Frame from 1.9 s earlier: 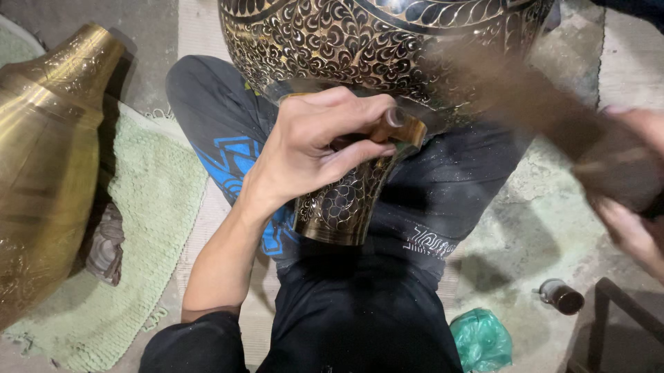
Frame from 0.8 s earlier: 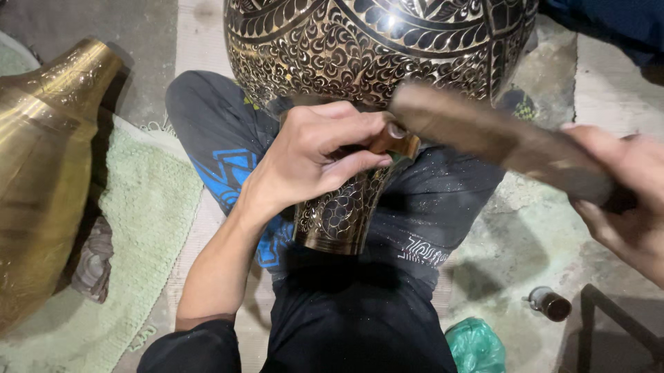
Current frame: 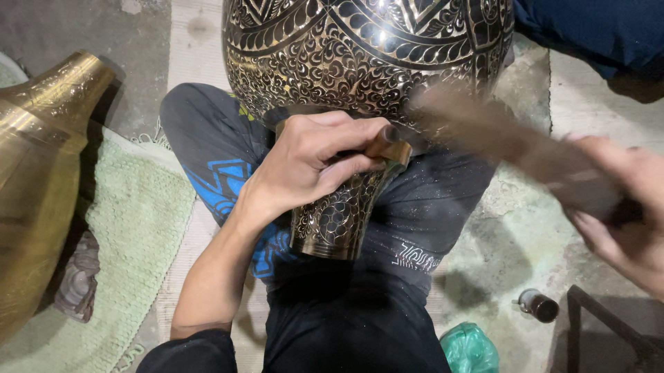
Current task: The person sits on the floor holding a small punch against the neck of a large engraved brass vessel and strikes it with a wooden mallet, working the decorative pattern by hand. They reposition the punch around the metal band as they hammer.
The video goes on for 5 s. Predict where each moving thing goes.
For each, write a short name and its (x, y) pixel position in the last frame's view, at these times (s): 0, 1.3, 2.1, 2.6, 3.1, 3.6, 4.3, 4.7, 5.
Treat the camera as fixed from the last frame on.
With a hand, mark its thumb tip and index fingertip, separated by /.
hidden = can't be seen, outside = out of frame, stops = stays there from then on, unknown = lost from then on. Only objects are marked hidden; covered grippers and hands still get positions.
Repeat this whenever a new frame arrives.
flat wooden mallet: (524, 147) (517, 110) (476, 150) (475, 160) (485, 139) (488, 132) (504, 159) (510, 158) (587, 191)
small orange-handled punch: (382, 142) (362, 156) (344, 154) (349, 153) (354, 152) (350, 149) (345, 134) (401, 156) (403, 154)
left hand: (371, 162)/(386, 123) (379, 163)/(364, 148) (365, 159)/(348, 149) (355, 161)/(340, 158) (369, 158)/(357, 147) (370, 157)/(359, 139) (370, 142)/(358, 135) (389, 179)/(412, 150) (393, 174)/(417, 141)
right hand: (566, 206)/(560, 148) (565, 175)/(573, 120) (557, 178)/(565, 128) (554, 177)/(563, 129) (554, 175)/(565, 129) (554, 174)/(569, 129) (557, 190)/(577, 150) (513, 207)/(540, 175) (513, 214)/(546, 203)

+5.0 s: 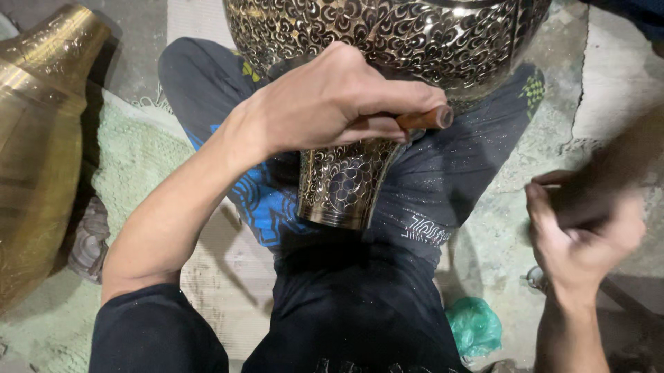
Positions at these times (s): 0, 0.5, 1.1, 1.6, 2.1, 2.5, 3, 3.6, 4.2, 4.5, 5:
flat wooden mallet: (617, 166) (514, 165) (526, 168) (624, 170) (621, 186) (603, 167) (636, 215) (554, 221) (461, 157) (486, 204) (488, 181)
small orange-handled punch: (420, 120) (423, 122) (426, 122) (438, 124) (448, 124) (436, 110) (443, 121) (399, 125) (398, 144) (400, 155) (401, 146)
left hand: (408, 142)/(436, 106) (412, 141)/(438, 110) (419, 141)/(450, 110) (424, 145)/(460, 112) (431, 142)/(472, 111) (431, 136)/(453, 108) (423, 142)/(450, 108) (394, 155)/(417, 114) (384, 168)/(417, 139) (383, 174)/(421, 147) (384, 171)/(416, 140)
right hand: (532, 189)/(570, 178) (533, 206)/(558, 177) (548, 205)/(574, 185) (558, 207)/(589, 192) (566, 199)/(611, 167) (598, 227)/(631, 191) (557, 195)/(623, 171) (466, 207)/(486, 206) (451, 197)/(475, 185) (462, 215)/(485, 209) (457, 212)/(478, 199)

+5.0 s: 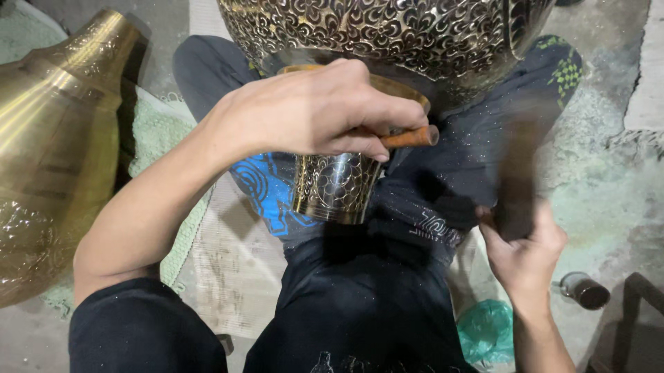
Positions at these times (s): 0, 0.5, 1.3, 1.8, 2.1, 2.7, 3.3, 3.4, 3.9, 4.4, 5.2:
flat wooden mallet: (519, 176) (496, 195) (501, 197) (561, 173) (491, 146) (556, 163) (555, 197) (470, 184) (457, 190) (497, 181) (498, 177)
small orange-handled punch: (407, 138) (410, 138) (410, 137) (385, 109) (377, 144) (354, 112) (392, 145) (393, 153) (393, 155) (391, 146) (401, 144)
left hand: (388, 164)/(423, 132) (394, 164)/(424, 134) (397, 162)/(426, 131) (378, 140)/(389, 103) (371, 179)/(383, 136) (365, 147)/(368, 91) (374, 167)/(412, 122) (375, 178)/(414, 138) (372, 182)/(409, 144) (374, 173)/(407, 133) (388, 174)/(422, 128)
right hand: (482, 208)/(506, 195) (494, 223)/(518, 211) (486, 227)/(513, 210) (489, 219)/(518, 200) (484, 196)/(513, 170) (480, 204)/(500, 201) (484, 199)/(505, 197) (480, 206)/(499, 204) (462, 227)/(481, 209) (478, 206)/(496, 187) (489, 210)/(515, 187)

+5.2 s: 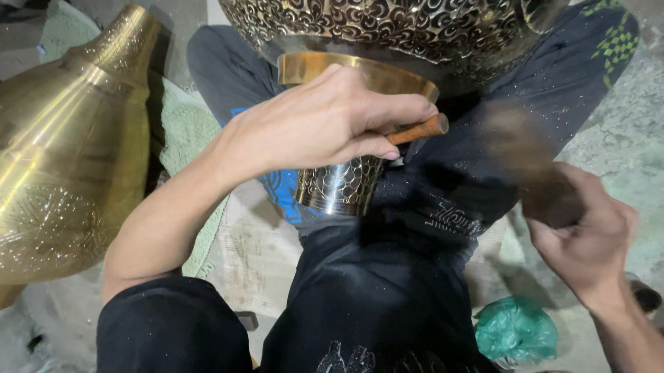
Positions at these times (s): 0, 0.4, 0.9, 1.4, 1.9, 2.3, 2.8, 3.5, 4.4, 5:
flat wooden mallet: (531, 166) (589, 153) (580, 172) (644, 169) (590, 104) (612, 126) (548, 160) (540, 157) (643, 145) (559, 159)
small orange-handled punch: (415, 132) (419, 133) (425, 132) (396, 71) (434, 117) (427, 118) (431, 120) (435, 122) (443, 111) (445, 114)
left hand: (401, 163)/(438, 114) (403, 162)/(444, 114) (409, 159)/(450, 118) (394, 110)/(413, 62) (418, 142)/(454, 91) (410, 143)/(450, 100) (416, 146)/(459, 98) (420, 149)/(464, 104) (429, 138)/(469, 89) (432, 137)/(466, 100)
right hand: (520, 201)/(551, 177) (520, 204)/(546, 179) (535, 205)/(564, 175) (550, 201)/(587, 191) (550, 166)/(581, 146) (536, 189)/(570, 168) (536, 196)/(576, 171) (552, 195)/(582, 171) (569, 198)/(602, 189) (548, 204)/(577, 187)

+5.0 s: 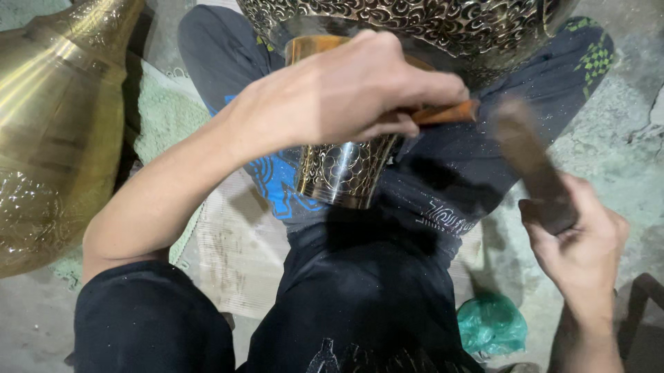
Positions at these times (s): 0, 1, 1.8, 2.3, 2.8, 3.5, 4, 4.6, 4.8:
flat wooden mallet: (533, 166) (543, 162) (580, 186) (535, 175) (620, 189) (544, 178) (612, 152) (601, 187) (600, 197)
small orange-handled punch: (442, 114) (447, 116) (448, 120) (447, 121) (456, 112) (456, 116) (457, 110) (462, 120) (462, 120)
left hand: (427, 137)/(464, 101) (428, 137)/(463, 97) (422, 138)/(470, 101) (428, 135)/(460, 108) (434, 130)/(468, 100) (463, 114)/(430, 102) (421, 129)/(453, 104) (439, 123)/(464, 119) (442, 122)/(465, 115)
right hand: (523, 207)/(548, 192) (524, 199)/(560, 191) (531, 205)/(563, 187) (535, 213)/(565, 196) (543, 210)/(579, 198) (522, 204)/(550, 195) (514, 191)/(556, 176) (504, 207)/(544, 189) (499, 220)/(532, 213)

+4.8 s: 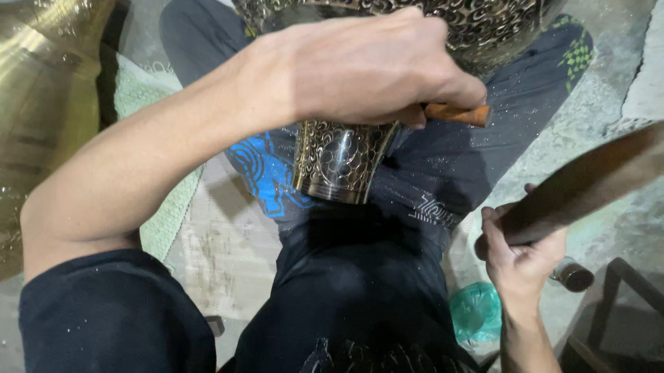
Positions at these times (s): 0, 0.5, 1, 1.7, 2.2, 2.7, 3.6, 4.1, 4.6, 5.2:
flat wooden mallet: (579, 186) (526, 190) (505, 180) (508, 179) (511, 188) (534, 162) (538, 187) (513, 176) (555, 201) (509, 179)
small orange-handled punch: (454, 113) (453, 116) (454, 118) (457, 119) (456, 117) (466, 99) (453, 110) (472, 112) (468, 114) (458, 118)
left hand: (434, 115)/(458, 108) (438, 125)/(437, 105) (428, 120)/(455, 113) (434, 114)/(447, 102) (433, 125)/(442, 105) (450, 116)/(494, 93) (438, 108)/(442, 98) (446, 120)/(469, 104) (443, 121)/(449, 108) (451, 123)/(468, 109)
right hand: (485, 212)/(517, 204) (482, 212)/(517, 196) (492, 212)/(524, 201) (493, 216)/(522, 194) (495, 211)/(530, 190) (471, 202)/(506, 181) (485, 204)/(520, 188) (495, 207)/(530, 197) (498, 203)/(528, 195) (497, 211)/(528, 203)

